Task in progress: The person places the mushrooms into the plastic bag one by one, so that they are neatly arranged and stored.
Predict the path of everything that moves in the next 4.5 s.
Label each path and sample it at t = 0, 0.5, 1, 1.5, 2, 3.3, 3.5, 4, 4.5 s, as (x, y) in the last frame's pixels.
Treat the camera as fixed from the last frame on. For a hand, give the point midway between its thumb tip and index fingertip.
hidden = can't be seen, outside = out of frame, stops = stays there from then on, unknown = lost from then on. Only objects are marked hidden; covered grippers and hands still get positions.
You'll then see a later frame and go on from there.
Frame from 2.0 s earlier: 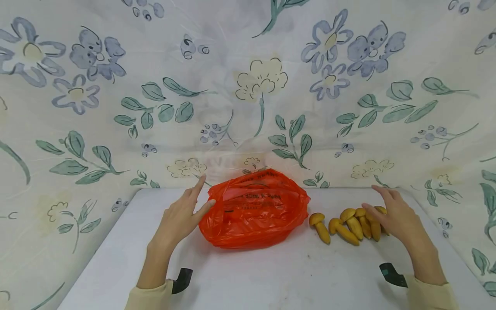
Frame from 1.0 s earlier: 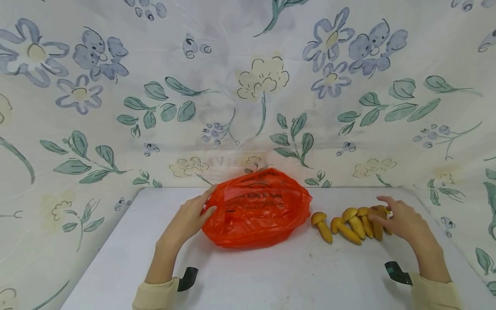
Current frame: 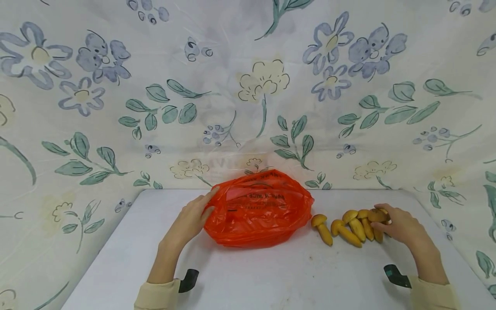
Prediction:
yellow mushroom with brownish cap: (377, 226) (376, 221) (377, 219) (376, 219) (375, 218) (365, 213) (358, 212) (347, 209) (331, 199)
right hand: (359, 216) (358, 213) (359, 211) (358, 212) (358, 211) (346, 206) (340, 205) (328, 201) (313, 192)

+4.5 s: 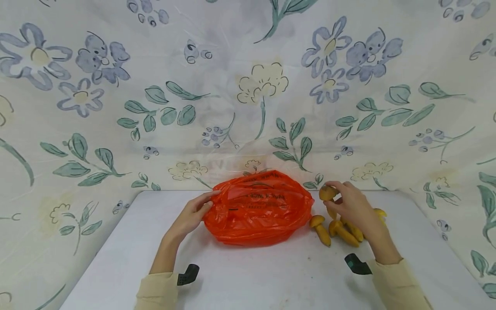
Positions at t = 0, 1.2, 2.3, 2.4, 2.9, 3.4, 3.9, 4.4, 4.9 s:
yellow mushroom with brownish cap: (329, 200) (295, 191) (267, 199) (265, 199) (262, 209) (255, 214) stops
right hand: (311, 194) (278, 184) (251, 191) (248, 193) (246, 201) (240, 207) (240, 207) (243, 206) (249, 199)

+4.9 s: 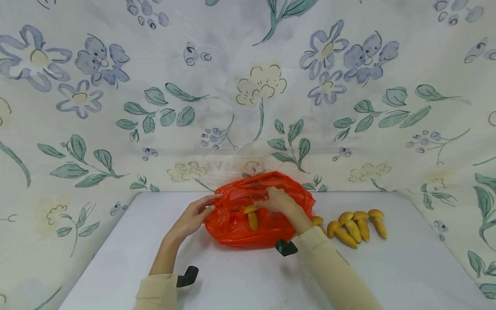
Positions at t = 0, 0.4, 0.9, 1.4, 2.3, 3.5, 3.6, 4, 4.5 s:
right hand: (248, 201) (251, 197) (263, 192) (275, 193) (302, 204) (328, 208) (331, 207) (346, 205) (355, 207)

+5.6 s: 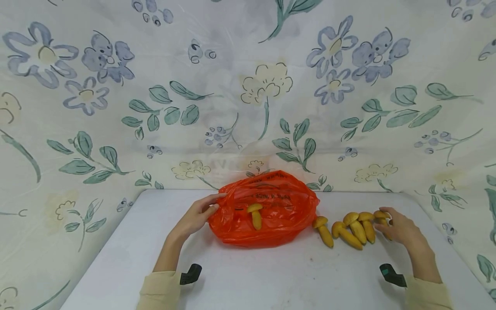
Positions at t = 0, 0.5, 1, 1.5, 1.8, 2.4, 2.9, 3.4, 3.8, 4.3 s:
yellow mushroom: (384, 223) (384, 223) (384, 223) (384, 223) (385, 221) (385, 216) (385, 215) (383, 212) (379, 211) (373, 210)
right hand: (363, 216) (366, 218) (367, 218) (368, 218) (368, 216) (369, 211) (368, 209) (366, 208) (360, 207) (354, 207)

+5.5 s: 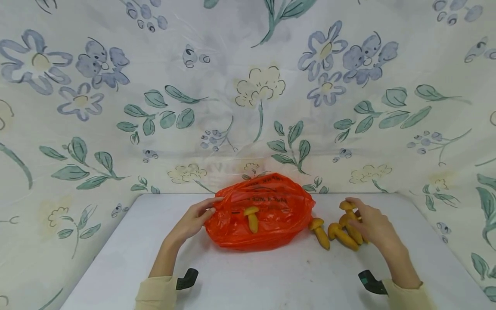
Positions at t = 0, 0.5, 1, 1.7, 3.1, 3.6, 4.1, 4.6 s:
yellow mushroom: (350, 214) (344, 215) (338, 213) (331, 206) (302, 194) (291, 197) (281, 204) (274, 208)
right hand: (332, 211) (326, 211) (320, 211) (313, 205) (284, 191) (275, 194) (265, 199) (257, 204)

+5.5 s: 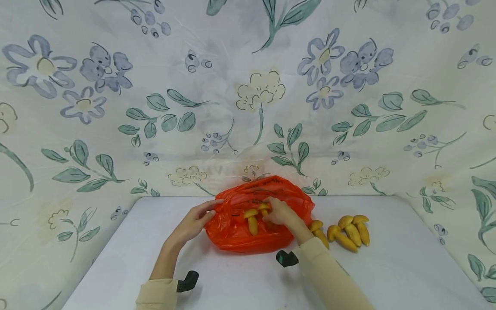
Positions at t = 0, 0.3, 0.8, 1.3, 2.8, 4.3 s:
right hand: (250, 209) (251, 210) (251, 211) (253, 210) (271, 208) (310, 210)

